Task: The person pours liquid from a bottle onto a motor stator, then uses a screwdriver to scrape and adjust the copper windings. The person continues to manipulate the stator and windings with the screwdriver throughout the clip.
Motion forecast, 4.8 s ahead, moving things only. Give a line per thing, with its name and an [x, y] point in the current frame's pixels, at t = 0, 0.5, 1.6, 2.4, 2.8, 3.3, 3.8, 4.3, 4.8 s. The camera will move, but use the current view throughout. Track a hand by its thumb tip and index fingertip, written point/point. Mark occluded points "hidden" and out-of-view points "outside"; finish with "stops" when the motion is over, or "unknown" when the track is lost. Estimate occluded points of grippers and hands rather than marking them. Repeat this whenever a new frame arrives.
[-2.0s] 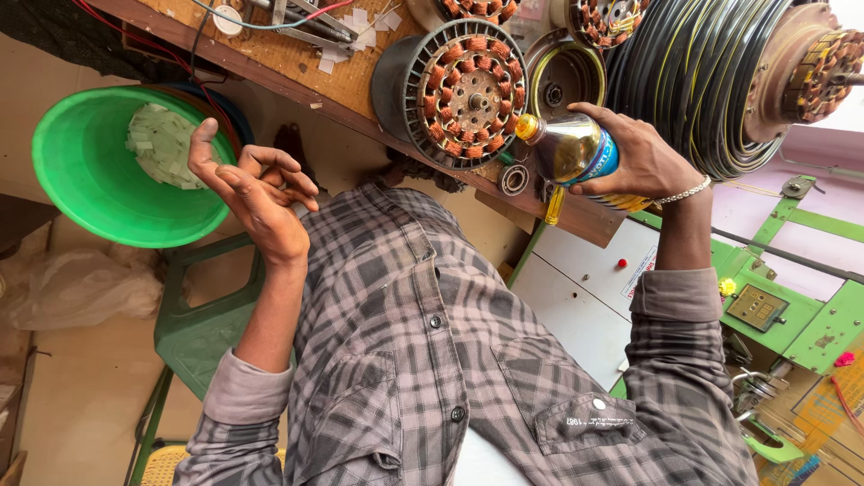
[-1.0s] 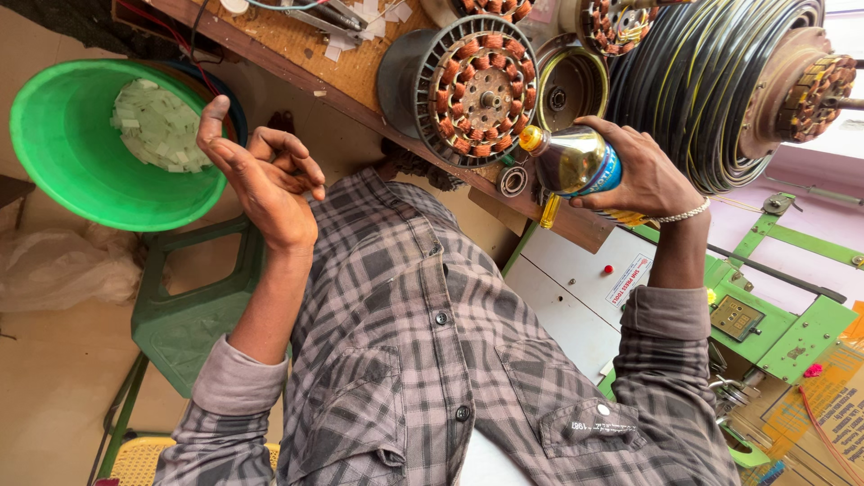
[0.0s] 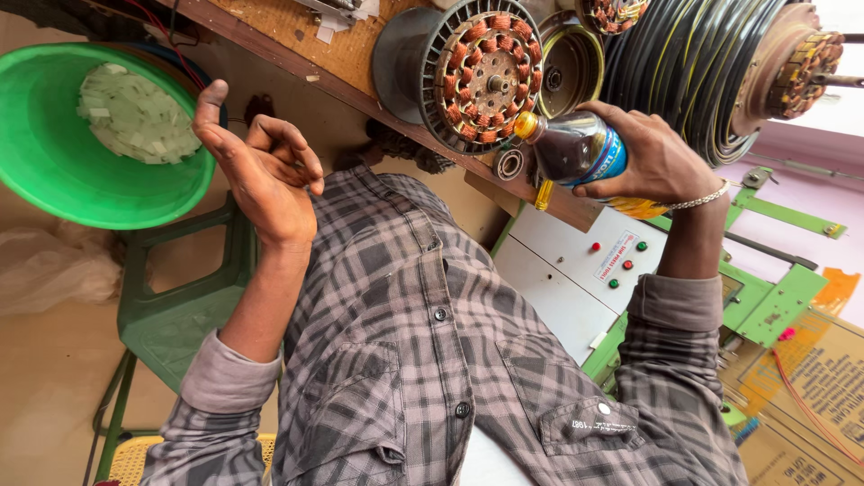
plastic bottle with blue label: [589, 153] [581, 161] [590, 165] [589, 163] [574, 161] [570, 152] [581, 157] [575, 151] [569, 135]
left hand: [202, 138]/[226, 90] [169, 132]/[188, 82] [171, 122]/[194, 72] [179, 133]/[189, 81] [187, 137]/[191, 81] [165, 146]/[175, 87] [148, 145]/[159, 90] [148, 151]/[159, 92] [134, 144]/[202, 103]
right hand: [580, 195]/[583, 106] [575, 204]/[579, 111] [576, 206]/[592, 118] [578, 207]/[591, 115] [561, 206]/[568, 115] [560, 194]/[561, 103] [575, 202]/[574, 109] [568, 200]/[562, 106] [565, 184]/[559, 92]

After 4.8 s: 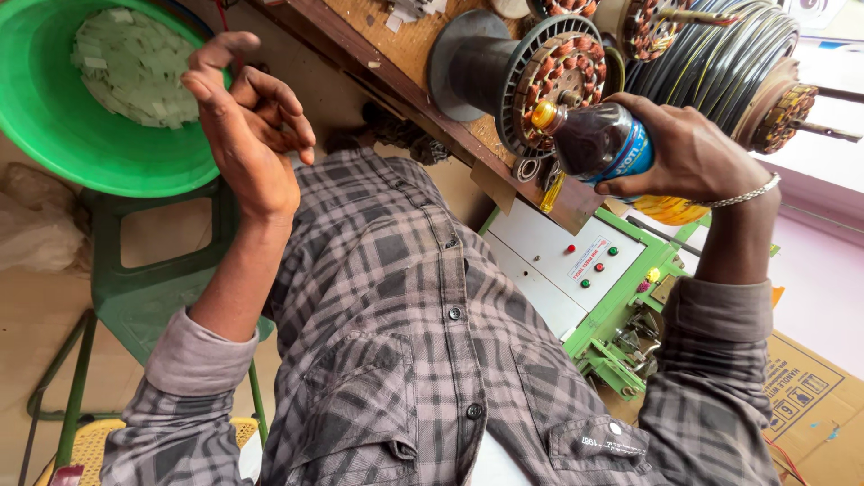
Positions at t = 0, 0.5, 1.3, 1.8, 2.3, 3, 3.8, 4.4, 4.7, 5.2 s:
plastic bottle with blue label: [614, 146] [617, 172] [650, 101] [644, 74] [668, 93] [657, 107] [624, 142] [599, 170] [606, 168] [590, 189]
left hand: [183, 92]/[252, 56] [191, 90]/[242, 42] [244, 101]/[242, 41] [217, 110]/[217, 56] [215, 108]/[215, 56] [224, 111]/[224, 52] [261, 104]/[260, 40] [306, 102]/[305, 40] [303, 98]/[306, 39] [276, 98]/[278, 34]
right hand: [603, 193]/[609, 101] [605, 208]/[609, 123] [642, 144]/[679, 34] [638, 121]/[660, 0] [655, 141]/[684, 41] [648, 151]/[676, 52] [633, 175]/[651, 94] [613, 195]/[630, 115] [618, 196]/[639, 112] [597, 223]/[618, 138]

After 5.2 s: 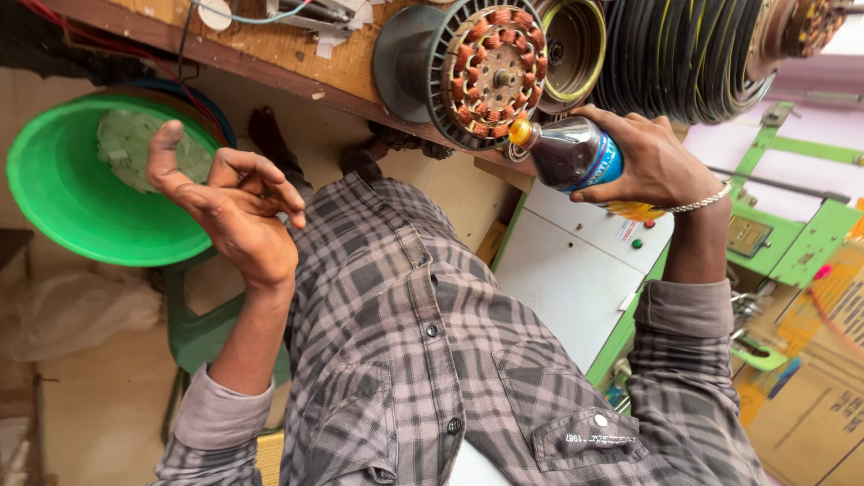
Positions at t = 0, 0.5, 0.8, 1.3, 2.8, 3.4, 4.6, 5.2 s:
plastic bottle with blue label: [589, 159] [550, 189] [640, 200] [625, 163] stops
green-handled screwdriver: hidden [457, 91] [457, 91] [457, 91] [457, 91] [457, 91] [457, 91] [452, 118]
white bottle cap: [215, 14] [215, 14] [215, 14] [215, 14] [588, 203] [689, 155] hidden hidden
left hand: [183, 198]/[185, 134] [168, 178]/[158, 94] [333, 230]/[283, 149] [237, 106]/[205, 76] [483, 194]/[508, 150] [232, 146]/[179, 5] [33, 254]/[10, 96] [359, 153]/[338, 100]
right hand: [578, 205]/[581, 111] [521, 211]/[586, 173] [614, 196]/[680, 217] [529, 121]/[582, 121] [602, 218]/[637, 199] [681, 161]/[700, 141] [493, 186]/[502, 167] [447, 137]/[460, 110]

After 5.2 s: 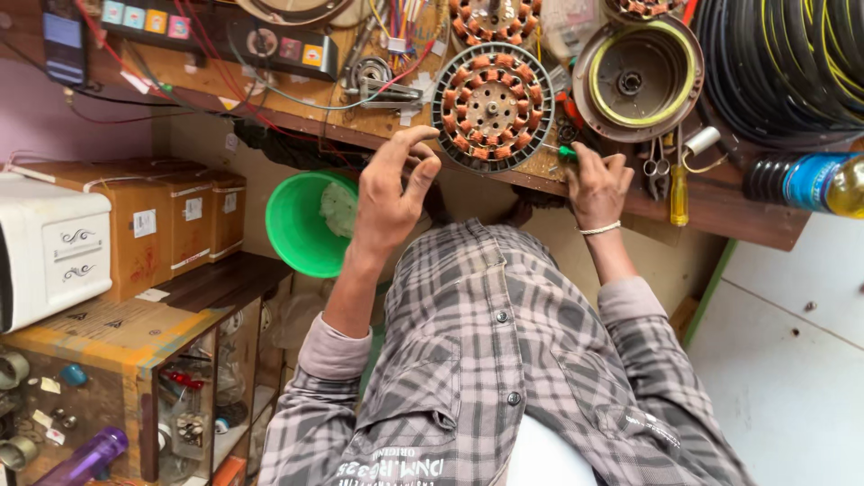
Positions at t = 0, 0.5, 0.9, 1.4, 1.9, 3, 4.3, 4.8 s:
motor stator with copper windings: [491, 107] [491, 107] [478, 103] [467, 104] [466, 101] [506, 88] stops
green-handled screwdriver: [566, 151] [570, 126] [502, 111] [521, 102] [618, 122] [575, 180] [591, 147] [566, 165]
left hand: [439, 160]/[430, 132] [328, 221]/[317, 168] [279, 265]/[260, 202] [341, 246]/[315, 182] [511, 172]/[451, 52] [539, 152]/[482, 63] [540, 151]/[485, 70] [539, 156]/[494, 84]
right hand: [571, 171]/[578, 145] [553, 128]/[563, 108] [505, 99]/[513, 92] [497, 92]/[496, 99] [611, 137]/[659, 81] [547, 181]/[594, 181] [567, 149]/[593, 142] [541, 168]/[568, 160]

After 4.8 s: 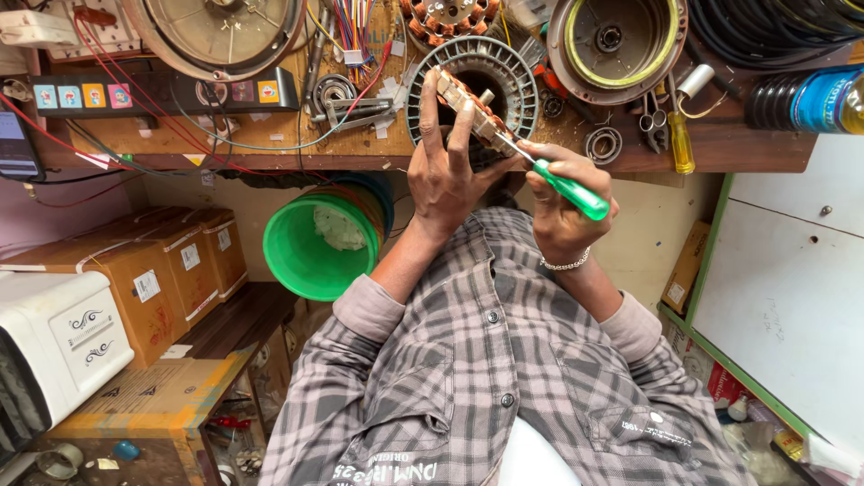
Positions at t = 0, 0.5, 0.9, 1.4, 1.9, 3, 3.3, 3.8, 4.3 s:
motor stator with copper windings: [474, 111] [471, 110] [474, 107] [468, 104] [471, 110] [466, 119] stops
green-handled screwdriver: [556, 180] [569, 185] [565, 140] [564, 135] [554, 172] [551, 177] [551, 188] [543, 185] [560, 164]
left hand: [526, 160]/[462, 102] [523, 153]/[461, 102] [521, 152]/[465, 98] [520, 149]/[424, 70] [520, 150]/[427, 75] [516, 155]/[415, 77] [512, 158]/[425, 92] [515, 159]/[439, 108] [516, 159]/[416, 80]
right hand: [531, 180]/[557, 164] [538, 176]/[563, 161] [534, 144]/[555, 127] [533, 125]/[549, 112] [524, 166]/[545, 153] [526, 172]/[543, 153] [522, 180]/[535, 163] [510, 174]/[524, 155] [535, 167]/[555, 147]

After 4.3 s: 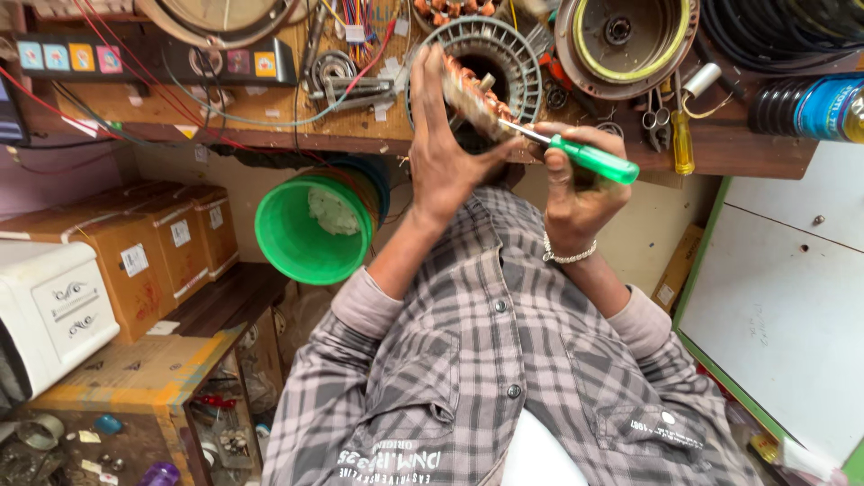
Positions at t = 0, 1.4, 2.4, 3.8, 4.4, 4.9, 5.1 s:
green-handled screwdriver: [574, 151] [564, 174] [557, 164] [531, 185] [576, 150] [573, 161] [570, 162]
left hand: [527, 145]/[428, 55] [521, 141]/[457, 85] [526, 146]/[449, 79] [513, 141]/[419, 46] [528, 148]/[447, 59] [523, 155]/[466, 81] [514, 153]/[450, 76]
right hand: [548, 153]/[570, 134] [537, 170]/[551, 150] [524, 154]/[537, 133] [502, 161]/[516, 144] [547, 147]/[558, 123] [550, 159]/[563, 134] [546, 160]/[559, 134]

